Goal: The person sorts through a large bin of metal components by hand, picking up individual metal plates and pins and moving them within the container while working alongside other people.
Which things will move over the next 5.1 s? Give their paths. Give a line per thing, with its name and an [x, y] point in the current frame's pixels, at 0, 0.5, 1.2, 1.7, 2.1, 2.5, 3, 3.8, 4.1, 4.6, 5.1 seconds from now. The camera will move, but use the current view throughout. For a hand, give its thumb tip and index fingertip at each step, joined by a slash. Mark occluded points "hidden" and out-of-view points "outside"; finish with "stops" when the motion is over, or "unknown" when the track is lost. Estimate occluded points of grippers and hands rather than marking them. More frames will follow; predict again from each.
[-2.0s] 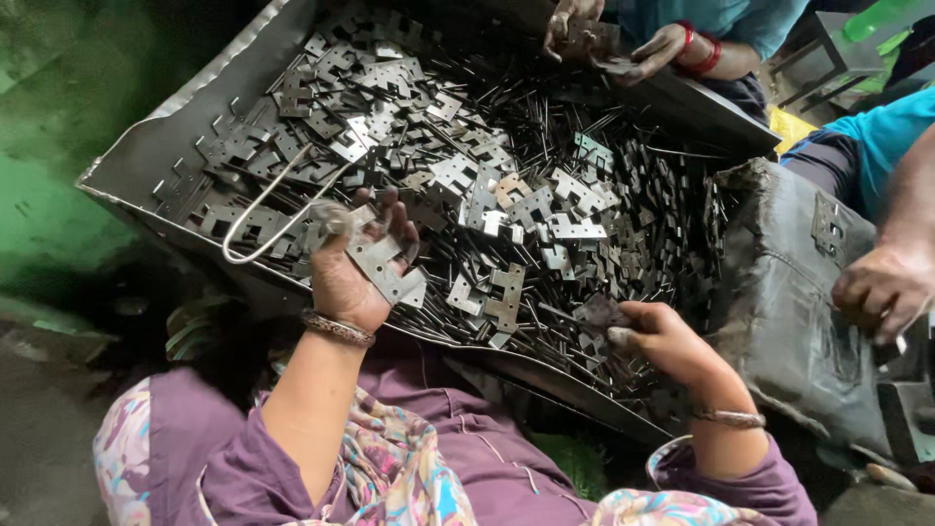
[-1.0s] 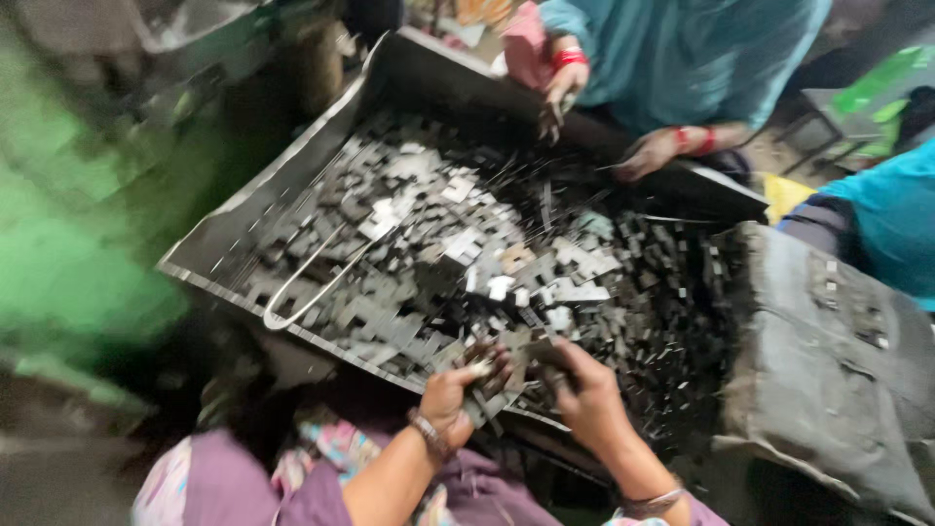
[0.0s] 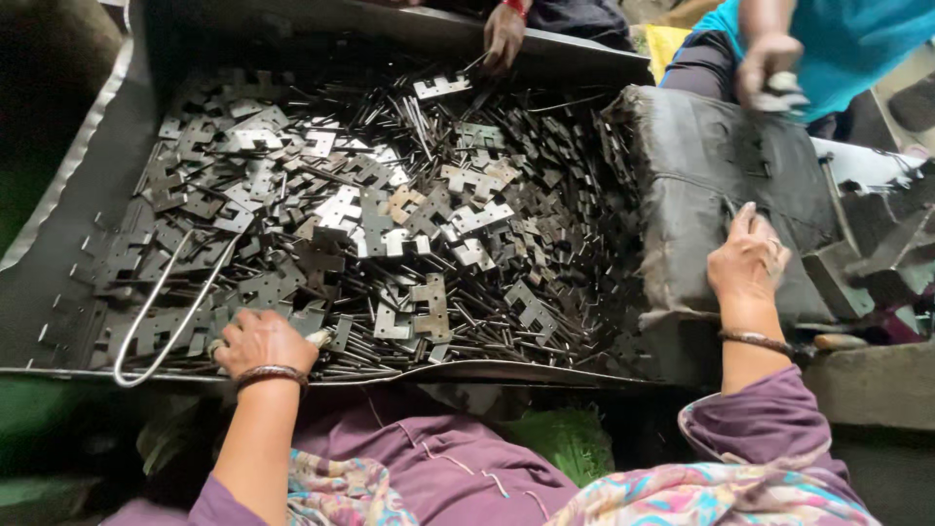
notched steel hinge plate: [567, 279] [712, 251] hidden hidden hidden hidden hidden hidden hidden hidden hidden
dark steel hinge plate: [576, 262] [715, 246] hidden hidden hidden hidden hidden hidden hidden hidden hidden
notched steel hinge plate: [302, 321] [260, 310] [354, 335] [404, 349] [465, 285] [764, 202] [726, 238] hidden hidden hidden hidden
dark steel hinge plate: hidden hidden [510, 289] [402, 329] [473, 286] [767, 202] [734, 236] hidden hidden hidden hidden
notched steel hinge plate: hidden hidden hidden hidden hidden hidden hidden [249, 288] [250, 300] [252, 319] [420, 311]
dark steel hinge plate: hidden hidden hidden hidden hidden hidden hidden [511, 278] [526, 276] [533, 269] [430, 305]
left hand: [319, 336]/[259, 317] [295, 324]/[283, 297] [351, 323]/[359, 317] [397, 326]/[409, 301] [428, 329]/[439, 294] [382, 343]/[400, 315] [370, 310]/[372, 294] [316, 300]/[301, 261] [384, 333]/[361, 321] [269, 291]/[269, 282] [431, 324]/[436, 302]
right hand: [725, 235]/[746, 195] [443, 326]/[410, 278] [521, 274]/[519, 261] [422, 327]/[402, 275] [498, 287]/[482, 253] [757, 233]/[775, 195] [537, 262]/[524, 237] [524, 294]/[514, 263] [539, 280]/[524, 260] [544, 253]/[538, 234] [460, 348]/[435, 304]

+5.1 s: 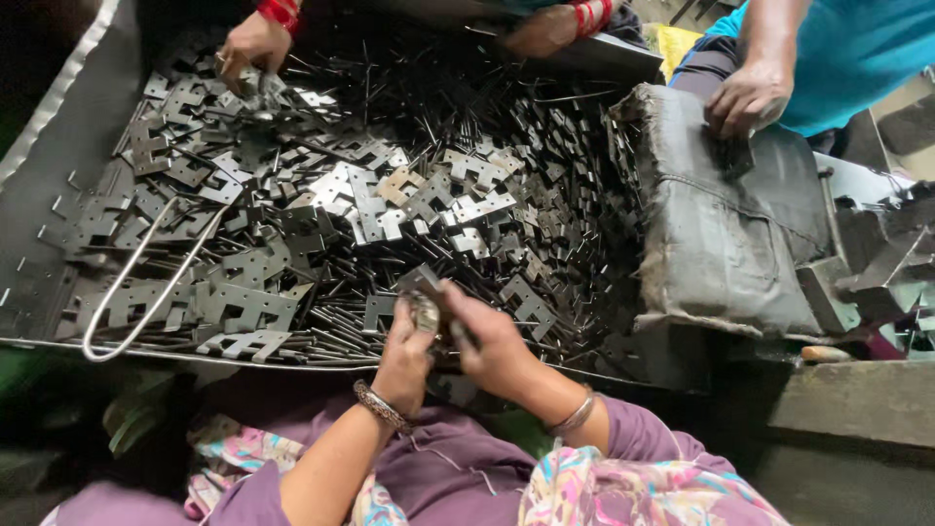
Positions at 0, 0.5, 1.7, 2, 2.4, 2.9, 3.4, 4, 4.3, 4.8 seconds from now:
notched steel hinge plate: [421, 300] [744, 215] hidden hidden hidden hidden hidden hidden hidden hidden
dark steel hinge plate: [431, 294] [746, 215] hidden hidden hidden hidden hidden hidden hidden hidden
notched steel hinge plate: [383, 310] hidden [356, 259] [426, 310] [539, 295] [715, 211] [732, 229] hidden hidden hidden
dark steel hinge plate: hidden hidden [590, 266] [439, 315] [545, 293] [638, 262] [738, 229] hidden hidden hidden
notched steel hinge plate: hidden hidden hidden hidden hidden hidden [282, 289] [387, 331] [371, 333] [354, 309]
notched steel hinge plate: hidden hidden hidden hidden hidden hidden hidden hidden [516, 225] [553, 259]
left hand: [431, 313]/[436, 291] [383, 315]/[389, 302] [385, 271]/[393, 256] [420, 291]/[441, 281] [335, 292]/[286, 268] [339, 284]/[338, 277] [292, 253]/[311, 237] [367, 332]/[370, 333] [357, 338]/[359, 329] [368, 321]/[370, 309]
right hand: [459, 339]/[437, 292] [733, 249]/[749, 213] [596, 246]/[590, 229] [463, 325]/[455, 265] [563, 293]/[549, 272] [718, 232]/[726, 197] [531, 304]/[531, 276] [531, 248]/[502, 217] [537, 243]/[518, 227] [572, 270]/[572, 242]

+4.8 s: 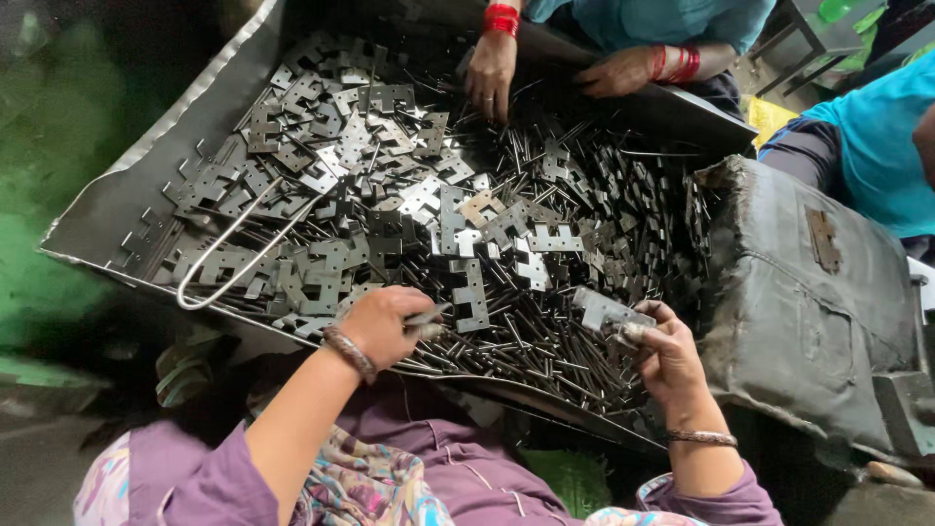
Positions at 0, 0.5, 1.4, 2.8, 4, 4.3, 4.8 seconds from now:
notched steel hinge plate: [424, 316] [488, 338] [791, 344] hidden hidden hidden hidden
notched steel hinge plate: [611, 313] [497, 347] [798, 345] hidden hidden hidden hidden
notched steel hinge plate: [470, 295] [470, 295] hidden [487, 323] [790, 334] [790, 334] hidden
notched steel hinge plate: hidden hidden hidden hidden [475, 335] [380, 284] [368, 338]
left hand: [425, 329]/[429, 319] [474, 314]/[493, 303] [473, 333]/[463, 314] [465, 297]/[490, 295] [473, 339]/[480, 320] [366, 265]/[375, 259] [369, 300]/[385, 262]
right hand: [629, 327]/[632, 301] [514, 370]/[513, 329] [627, 272]/[633, 240] [496, 319]/[501, 272] [527, 254]/[489, 212] [521, 260]/[509, 251] [492, 329]/[463, 314]

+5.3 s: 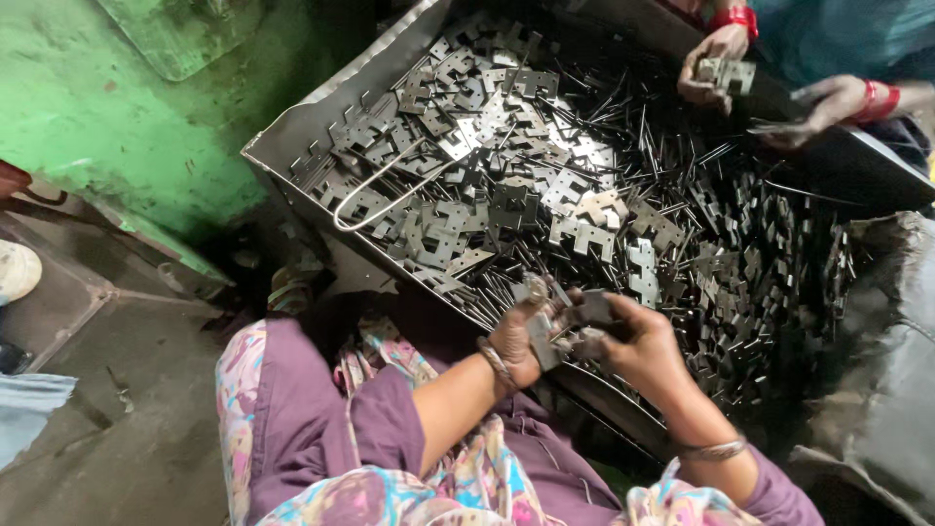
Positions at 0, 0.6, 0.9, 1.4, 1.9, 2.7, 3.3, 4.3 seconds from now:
notched steel hinge plate: [545, 332] [711, 337] outside outside hidden hidden hidden hidden
dark steel hinge plate: [592, 308] [718, 335] outside outside hidden hidden hidden hidden
notched steel hinge plate: hidden hidden hidden [574, 310] [562, 299] [548, 298] [582, 320] [560, 324]
notched steel hinge plate: hidden hidden hidden hidden [660, 323] [673, 343] [603, 338] [597, 326]
left hand: [544, 292]/[553, 283] [459, 285]/[446, 272] [447, 244]/[443, 245] [544, 284]/[538, 272] [535, 305]/[562, 297] [564, 314]/[572, 308] [607, 327]/[594, 308] [572, 312]/[582, 276]
right hand: [590, 335]/[592, 299] [721, 353]/[711, 327] outside [642, 316]/[654, 271] [698, 341]/[691, 322] [685, 368]/[688, 337] [600, 375]/[604, 323] [597, 343]/[603, 315]

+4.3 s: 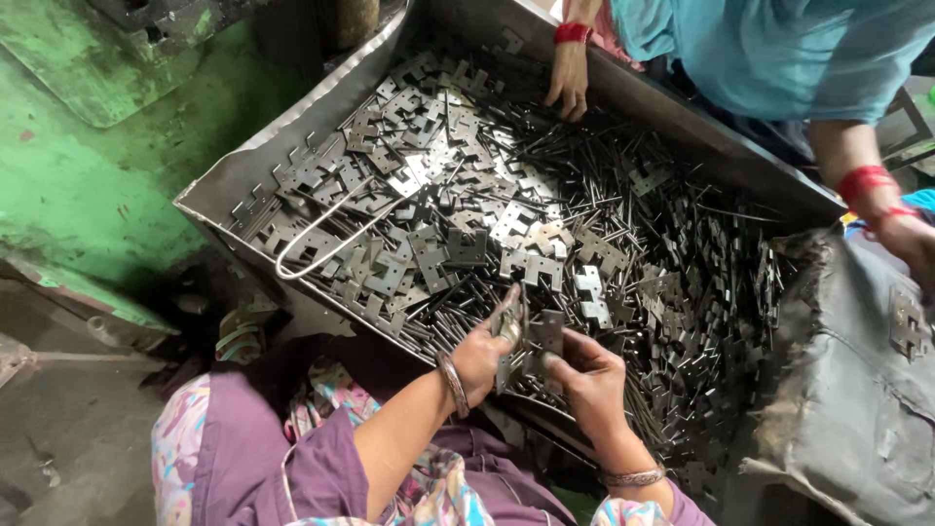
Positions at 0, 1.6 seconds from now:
notched steel hinge plate: [510, 343] [760, 364]
notched steel hinge plate: [546, 342] [761, 371]
right hand: [547, 359]/[551, 330] [770, 391]/[792, 357]

